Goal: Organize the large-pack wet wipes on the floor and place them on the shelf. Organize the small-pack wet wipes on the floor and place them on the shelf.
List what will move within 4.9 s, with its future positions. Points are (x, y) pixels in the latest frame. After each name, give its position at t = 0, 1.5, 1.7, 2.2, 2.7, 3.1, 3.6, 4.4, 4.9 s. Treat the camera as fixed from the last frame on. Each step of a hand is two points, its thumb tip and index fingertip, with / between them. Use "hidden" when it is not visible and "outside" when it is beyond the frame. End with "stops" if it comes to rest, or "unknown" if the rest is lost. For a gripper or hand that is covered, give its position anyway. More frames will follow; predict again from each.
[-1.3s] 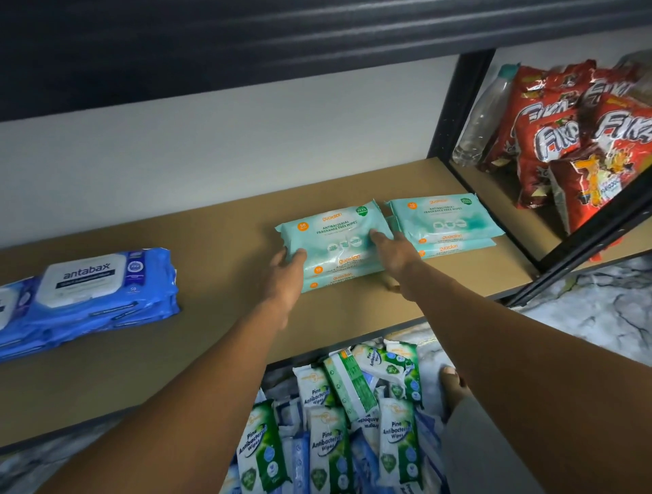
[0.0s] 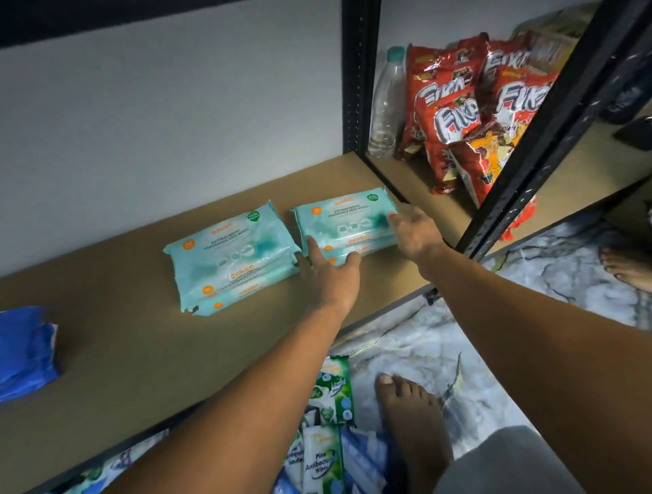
small green and white wipe pack: outside outside outside outside outside outside outside outside (158, 483)
small green and white wipe pack: (323, 460) (323, 460) (323, 460) (323, 460) (323, 460) (323, 460) (323, 460) (321, 478) (286, 387)
left hand: (353, 250)/(307, 235) (215, 322)/(184, 287) (224, 326)/(193, 292) (213, 315)/(189, 289) (206, 321)/(204, 290) (207, 376)/(185, 346) outside/(229, 481) outside/(235, 481) (162, 493)/(165, 451)
right hand: (386, 210)/(402, 208) (284, 280)/(298, 261) (282, 286)/(294, 267) (286, 273)/(301, 257) (283, 282)/(302, 259) (291, 299)/(305, 283) (322, 473)/(332, 467) (318, 488)/(348, 443) (288, 396)/(325, 355)

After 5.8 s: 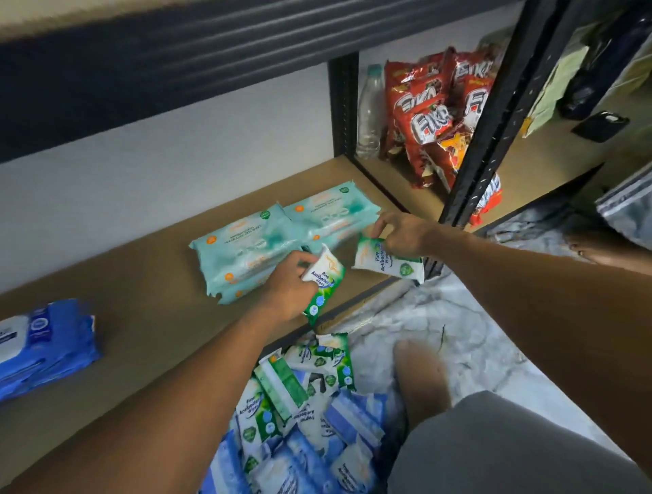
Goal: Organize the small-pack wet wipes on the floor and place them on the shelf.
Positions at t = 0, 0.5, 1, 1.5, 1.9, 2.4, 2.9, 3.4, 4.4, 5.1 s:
small green and white wipe pack: (322, 282) (331, 270) (329, 267) (344, 260) (347, 261) (347, 262) (334, 267) (328, 273) (345, 262) (340, 265)
small green and white wipe pack: (388, 260) (367, 260) (378, 254) (386, 244) (388, 244) (389, 245) (381, 244) (375, 254) (388, 244) (385, 243)
left hand: (312, 286)/(318, 261) (320, 278)/(325, 255) (326, 294)/(340, 264) (354, 287)/(356, 257) (357, 289)/(360, 262) (359, 296)/(359, 266) (342, 300)/(337, 271) (337, 306)/(333, 273) (372, 304)/(354, 263) (367, 309)/(351, 266)
right hand: (391, 245)/(379, 241) (383, 253)/(363, 245) (393, 268)/(380, 255) (399, 256)/(387, 240) (400, 254)/(390, 238) (399, 255)/(390, 241) (393, 259)/(383, 239) (380, 259)/(381, 247) (397, 263)/(391, 244) (388, 267)/(383, 243)

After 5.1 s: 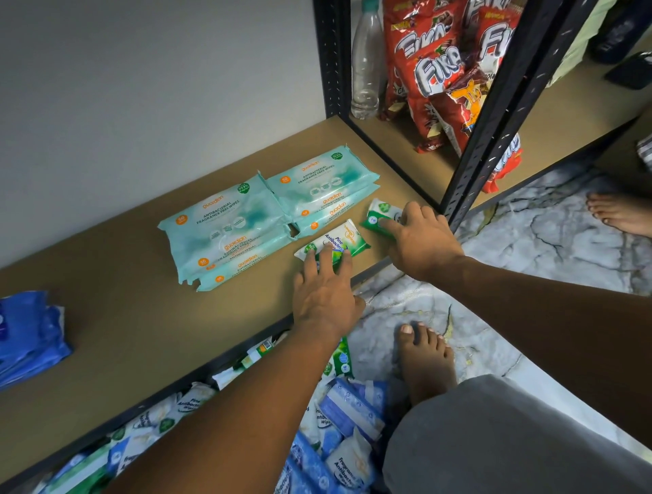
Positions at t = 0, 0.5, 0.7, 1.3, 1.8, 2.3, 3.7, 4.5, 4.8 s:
small green and white wipe pack: hidden hidden hidden (265, 385) (265, 385) (259, 371) (220, 322) (200, 326) (212, 319)
small green and white wipe pack: hidden hidden hidden (299, 353) (299, 353) (299, 350) (286, 292) (273, 283) (276, 281)
left hand: (364, 293)/(346, 245) (361, 294)/(339, 251) (374, 291)/(349, 248) (259, 411)/(250, 381) (260, 429)/(253, 401) (305, 407)/(277, 376) (190, 343)/(198, 332) (218, 352)/(203, 315) (235, 347)/(217, 309)
right hand: (388, 245)/(382, 217) (389, 252)/(387, 224) (391, 254)/(385, 220) (314, 345)/(321, 325) (310, 384)/(313, 373) (299, 377)/(315, 343) (255, 299)/(316, 300) (270, 328)/(260, 281) (268, 323)/(260, 276)

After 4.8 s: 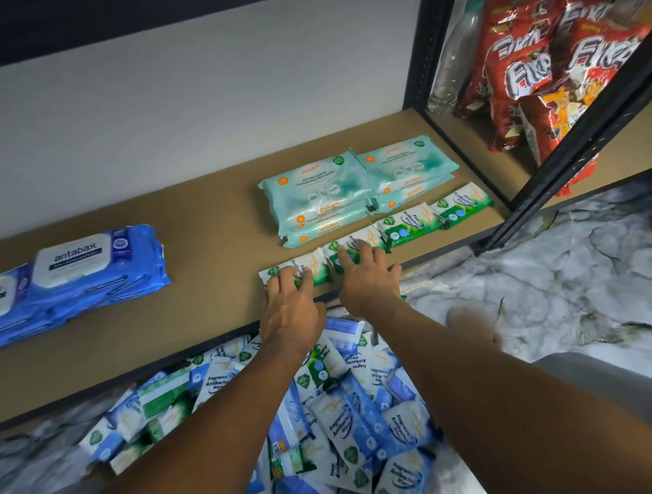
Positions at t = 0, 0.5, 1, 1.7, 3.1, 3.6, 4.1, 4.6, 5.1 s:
small green and white wipe pack: (312, 371) (312, 371) (312, 371) (312, 371) (310, 357) (326, 347) (337, 341) (394, 244) (427, 209)
small green and white wipe pack: (390, 314) (390, 314) (390, 314) (390, 314) (403, 326) (400, 323) (409, 324) (453, 232) (466, 197)
left hand: (319, 297)/(305, 263) (320, 290)/(307, 255) (308, 305)/(300, 274) (321, 409)/(309, 383) (314, 369)/(318, 348) (325, 370)/(330, 341) (337, 355)/(342, 341) (369, 262)/(388, 238) (405, 210)/(420, 198)
right hand: (348, 282)/(343, 240) (346, 281)/(343, 237) (336, 284)/(343, 255) (351, 396)/(353, 388) (395, 339)/(398, 339) (395, 330)/(412, 321) (407, 320)/(415, 314) (468, 237)/(468, 221) (482, 199)/(482, 188)

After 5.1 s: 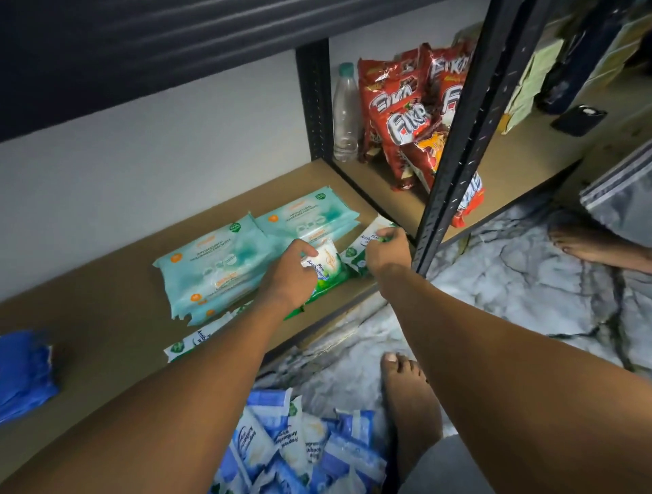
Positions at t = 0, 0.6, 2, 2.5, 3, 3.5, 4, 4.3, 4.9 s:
small green and white wipe pack: (171, 458) (171, 458) (171, 458) (171, 458) (133, 488) outside outside outside (126, 471)
small green and white wipe pack: hidden hidden hidden hidden outside outside (217, 449) (232, 437) (221, 409)
left hand: (304, 271)/(316, 256) (325, 287)/(326, 264) outside outside/(167, 454) outside outside outside outside/(125, 492) (130, 490)/(124, 453)
right hand: (379, 247)/(378, 235) (367, 249)/(373, 238) (203, 487)/(209, 482) outside/(222, 464) outside outside (259, 481)/(233, 436) (217, 442)/(235, 443) (229, 410)/(243, 370)

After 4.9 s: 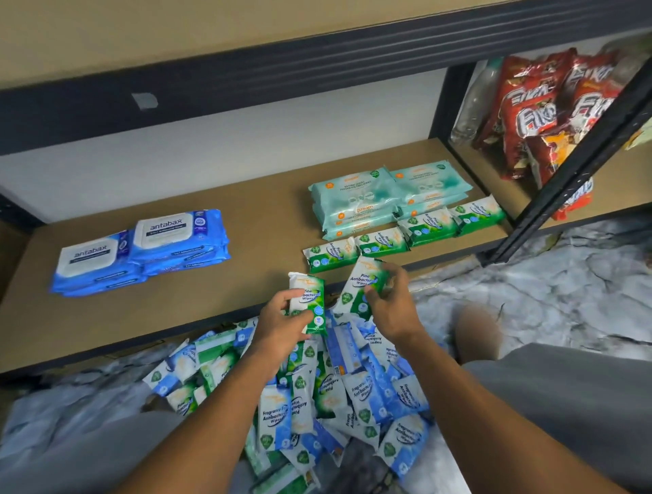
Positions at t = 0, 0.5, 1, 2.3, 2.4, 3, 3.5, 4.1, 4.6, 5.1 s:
small green and white wipe pack: (307, 300) (329, 255) (338, 247) (328, 252) stops
small green and white wipe pack: (362, 287) (377, 242) stops
small blue and white wipe pack: (342, 347) (342, 347) (342, 347) (342, 347) (342, 347) (346, 342) (320, 355) (161, 368) (129, 372) (30, 349)
small blue and white wipe pack: (365, 396) (365, 396) (365, 396) (365, 396) (365, 396) (365, 396) (360, 379) (267, 332) (221, 328) (168, 308)
left hand: (309, 311)/(306, 290) (313, 254)/(328, 249) (331, 266)/(331, 250) (318, 354)/(310, 339) (325, 365)/(317, 353) (351, 349)/(329, 335) (307, 353)/(310, 344) (192, 368)/(192, 344) (143, 352)/(138, 360) (56, 340)/(56, 317)
right hand: (369, 288)/(380, 267) (379, 248)/(390, 235) (368, 247)/(385, 234) (367, 340)/(369, 339) (378, 363)/(378, 361) (360, 386)/(379, 358) (358, 366)/(380, 352) (269, 328)/(284, 285) (233, 315)/(246, 316) (182, 297)/(205, 276)

